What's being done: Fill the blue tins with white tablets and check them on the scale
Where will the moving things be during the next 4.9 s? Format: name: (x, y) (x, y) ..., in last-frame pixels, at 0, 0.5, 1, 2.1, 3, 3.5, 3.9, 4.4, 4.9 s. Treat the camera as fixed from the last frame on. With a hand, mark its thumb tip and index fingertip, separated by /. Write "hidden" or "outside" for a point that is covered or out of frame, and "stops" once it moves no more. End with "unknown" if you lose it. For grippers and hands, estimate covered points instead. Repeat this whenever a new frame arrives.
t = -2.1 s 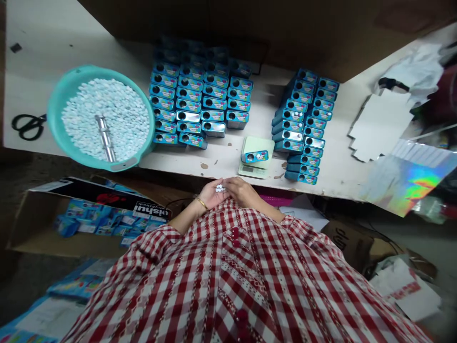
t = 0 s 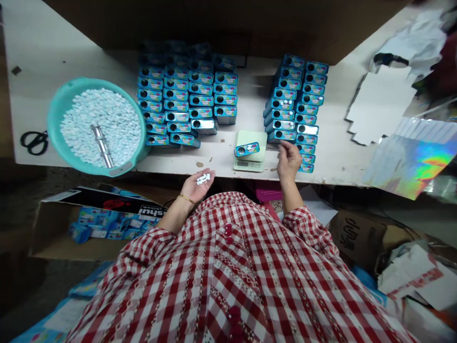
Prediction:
blue tin: (247, 150) (247, 150) (247, 150) (247, 150) (247, 149) (247, 149) (233, 154) (236, 156) (249, 145)
handful of white tablets: (203, 178) (213, 176) (217, 177) (221, 162) (204, 174) (210, 172) (215, 159) (222, 156) (212, 161)
left hand: (203, 173)/(208, 167) (213, 171)/(220, 166) (217, 171)/(223, 167) (219, 153)/(227, 152) (202, 166)/(207, 165) (210, 166)/(215, 161) (214, 153)/(220, 149) (221, 147)/(226, 145) (211, 154)/(215, 152)
right hand: (282, 147)/(279, 142) (291, 161)/(290, 157) unknown

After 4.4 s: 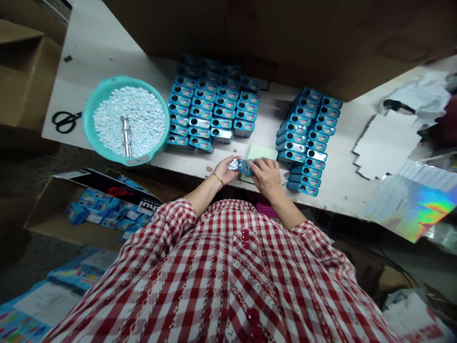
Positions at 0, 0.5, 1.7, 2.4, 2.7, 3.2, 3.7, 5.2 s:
blue tin: (248, 168) (261, 159) (262, 161) (254, 166) (254, 166) (264, 163) (221, 142) (221, 142)
handful of white tablets: (233, 165) (223, 168) (212, 181) (235, 166) (235, 167) (221, 170) (204, 176) (197, 178)
left hand: (234, 156)/(240, 156) (223, 161)/(227, 160) (215, 177)/(219, 173) (235, 157)/(241, 156) (237, 158)/(241, 157) (222, 163)/(226, 161) (205, 171)/(208, 165) (198, 172)/(200, 169)
right hand: (252, 173)/(246, 162) (260, 165)/(265, 157) (266, 170)/(278, 154) (258, 172)/(257, 161) (259, 174)/(257, 162) (265, 168)/(270, 158) (294, 171)/(298, 163) (267, 156)/(267, 151)

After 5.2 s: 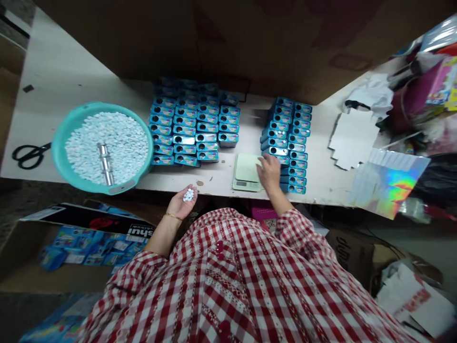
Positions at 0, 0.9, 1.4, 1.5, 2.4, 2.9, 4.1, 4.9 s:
blue tin: (278, 160) (253, 170) (253, 170) (253, 170) (253, 170) (250, 172) (256, 171) (256, 171)
handful of white tablets: (189, 195) (221, 195) (213, 201) (213, 200) (212, 186) (207, 190) (236, 175) (219, 207)
left hand: (188, 189)/(190, 185) (223, 188)/(225, 182) (217, 196)/(221, 186) (217, 196)/(221, 185) (215, 184)/(217, 174) (209, 186)/(212, 178) (239, 173)/(241, 166) (222, 204)/(227, 196)
right hand: (254, 163)/(253, 157) (229, 191)/(225, 184) (220, 198)/(215, 197) (220, 197)/(215, 196) (264, 168)/(258, 164) (248, 180)/(247, 168) (251, 172)/(247, 172) (224, 204)/(219, 202)

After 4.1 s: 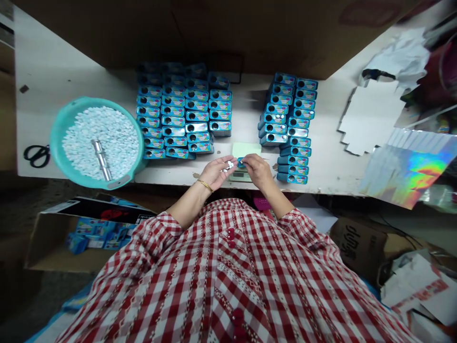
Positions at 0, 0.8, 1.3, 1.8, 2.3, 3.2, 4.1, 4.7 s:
handful of white tablets: (228, 167) (212, 200) (220, 181) (205, 187) (202, 189) (213, 197) (199, 189) (198, 189)
left hand: (231, 164)/(233, 157) (216, 197)/(220, 189) (224, 180)/(230, 170) (208, 184)/(212, 172) (204, 186)/(207, 176) (215, 193)/(224, 182) (201, 184)/(204, 177) (199, 188)/(200, 179)
right hand: (246, 163)/(241, 163) (218, 197)/(213, 195) (245, 165)/(240, 163) (270, 158)/(266, 156) (262, 162)/(267, 150) (218, 198)/(214, 196) (277, 159)/(275, 156) (251, 167)/(248, 155)

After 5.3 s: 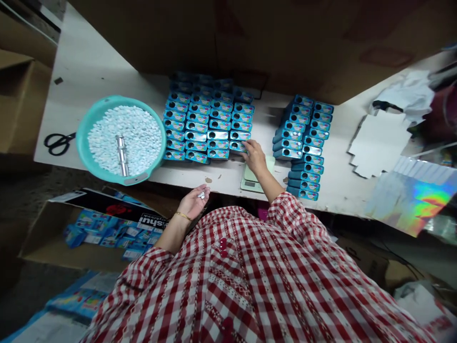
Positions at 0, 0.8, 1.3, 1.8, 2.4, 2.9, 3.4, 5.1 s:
blue tin: (289, 153) (282, 174) (282, 178) (283, 178) (283, 178) (280, 178) (284, 180) (279, 177)
handful of white tablets: (201, 195) (225, 190) (239, 187) hidden hidden hidden hidden hidden
left hand: (203, 192)/(204, 185) (254, 176)/(258, 172) (241, 185)/(245, 181) (246, 201)/(250, 189) (269, 184)/(271, 176) (259, 181)/(262, 175) (275, 181)/(281, 180) unknown
right hand: (246, 151)/(244, 143) (283, 181)/(282, 177) (291, 188)/(288, 181) (243, 203)/(237, 197) (268, 184)/(264, 182) (287, 181)/(282, 178) (290, 183)/(285, 179) (272, 214)/(268, 210)

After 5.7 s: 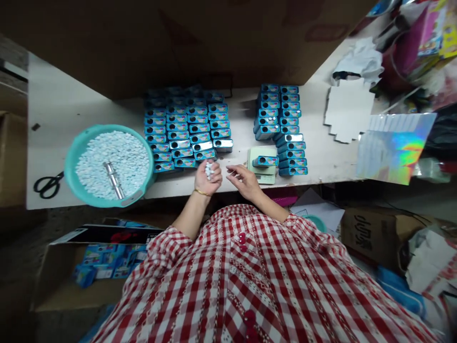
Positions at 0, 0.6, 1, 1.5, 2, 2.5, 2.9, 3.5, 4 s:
handful of white tablets: (209, 171) (233, 174) (240, 171) (241, 167) (218, 177) (213, 182) (230, 185) (236, 182) (241, 174)
left hand: (207, 160)/(209, 164) (237, 165)/(241, 163) (242, 161)/(248, 159) (240, 160)/(244, 158) (219, 170)/(222, 165) (213, 176)/(216, 170) (230, 179)/(235, 172) (237, 177)/(242, 172) (240, 170)/(244, 166)
right hand: (227, 177)/(223, 170) (239, 176)/(233, 171) (243, 171)/(237, 167) (261, 161)/(256, 160) (287, 158)/(284, 155) (271, 166)/(273, 153) (240, 183)/(234, 177) (243, 182)/(239, 182) (268, 160)/(263, 160)

